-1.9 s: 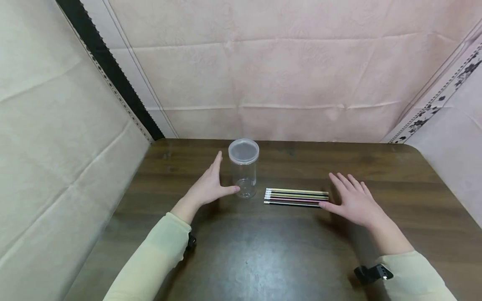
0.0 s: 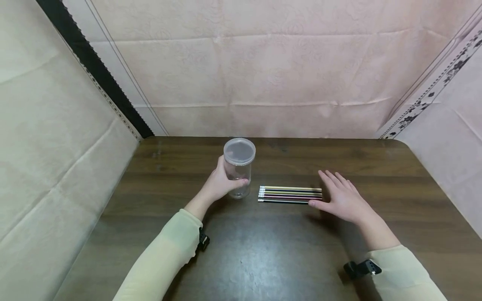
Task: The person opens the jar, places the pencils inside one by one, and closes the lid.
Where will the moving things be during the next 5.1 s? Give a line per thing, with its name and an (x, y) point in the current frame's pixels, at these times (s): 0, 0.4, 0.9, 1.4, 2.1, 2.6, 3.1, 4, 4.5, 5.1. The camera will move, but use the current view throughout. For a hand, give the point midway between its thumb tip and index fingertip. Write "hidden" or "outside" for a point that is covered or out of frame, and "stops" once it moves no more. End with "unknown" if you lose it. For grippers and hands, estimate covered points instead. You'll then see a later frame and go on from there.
clear plastic jar: (239, 174) (239, 175) (246, 172) (248, 174) (248, 178) (247, 179) (247, 181) (252, 189) (250, 187) (249, 184)
round translucent lid: (240, 150) (242, 153) (256, 162) (265, 170) (273, 177) (273, 180) (275, 181) (278, 188) (276, 184) (276, 182)
left hand: (238, 167) (239, 169) (246, 171) (248, 174) (251, 178) (251, 179) (253, 182) (255, 191) (254, 188) (253, 186)

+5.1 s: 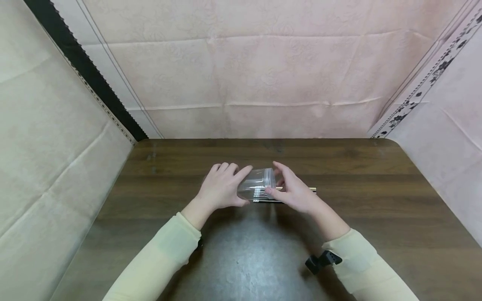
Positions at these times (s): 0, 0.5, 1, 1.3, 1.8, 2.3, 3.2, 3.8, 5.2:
round translucent lid: (270, 182) (271, 183) (274, 182) (275, 184) (272, 183) (272, 183) (273, 182) (275, 182) (280, 176)
right hand: (268, 176) (272, 173) (271, 174) (270, 178) (273, 174) (268, 180) (270, 178) (270, 180) (278, 177)

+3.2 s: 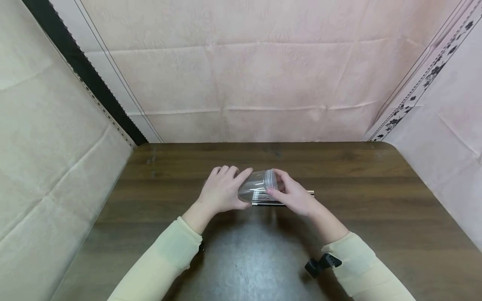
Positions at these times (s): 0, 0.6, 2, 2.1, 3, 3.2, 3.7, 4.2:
clear plastic jar: (244, 188) (245, 189) (246, 184) (246, 182) (243, 173) (242, 170) stops
round translucent lid: (271, 184) (273, 184) (278, 178) (278, 179) (255, 218) (248, 232) (240, 258) (239, 265)
left hand: (249, 188) (250, 188) (250, 186) (249, 184) (242, 168) (241, 166) stops
right hand: (267, 181) (268, 182) (275, 179) (275, 180) (253, 219) (246, 233) (238, 258) (236, 266)

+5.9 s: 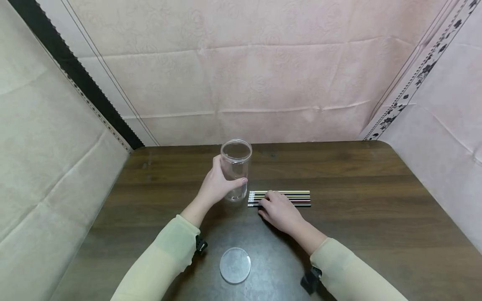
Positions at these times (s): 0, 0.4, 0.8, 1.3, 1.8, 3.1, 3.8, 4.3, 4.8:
black pencil: (279, 206) (278, 205) (276, 204) (275, 205) (273, 203) (275, 174) (269, 139) (235, 141) (228, 156)
left hand: (233, 166) (232, 169) (232, 173) (232, 176) stops
right hand: (259, 209) (257, 208) (256, 208) (254, 208) (253, 208) (297, 158) (312, 123) (270, 122) (248, 137)

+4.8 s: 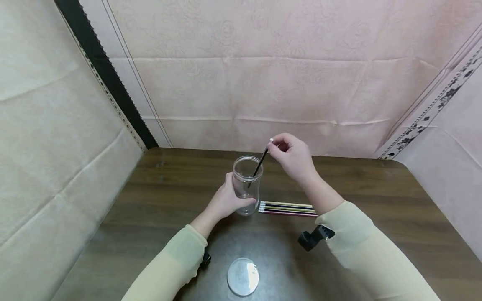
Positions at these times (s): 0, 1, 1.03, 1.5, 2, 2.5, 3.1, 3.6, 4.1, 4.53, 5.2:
black pencil: (260, 164) (259, 180) (260, 180) (252, 186) stops
red pencil: (290, 214) (290, 214) (290, 214) (290, 214) (290, 214) (292, 214) (293, 216) (289, 201) (312, 161) (304, 140) (269, 154)
right hand: (268, 145) (262, 165) (264, 166) (287, 180) (280, 207) (273, 214) (273, 216) (281, 197) (318, 151) (317, 130) (276, 146)

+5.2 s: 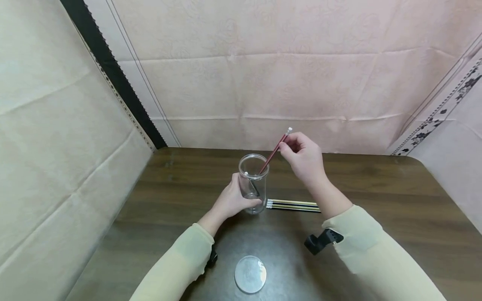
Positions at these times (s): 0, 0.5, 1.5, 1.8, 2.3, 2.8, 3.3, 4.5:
red pencil: (274, 152) (265, 164) (253, 183) stops
dark striped pencil: (298, 209) (298, 209) (298, 209) (298, 209) (298, 209) (300, 209) (302, 213) (312, 157)
right hand: (280, 144) (269, 156) (280, 167) (280, 185) (277, 206) (273, 209) (272, 213) (326, 140)

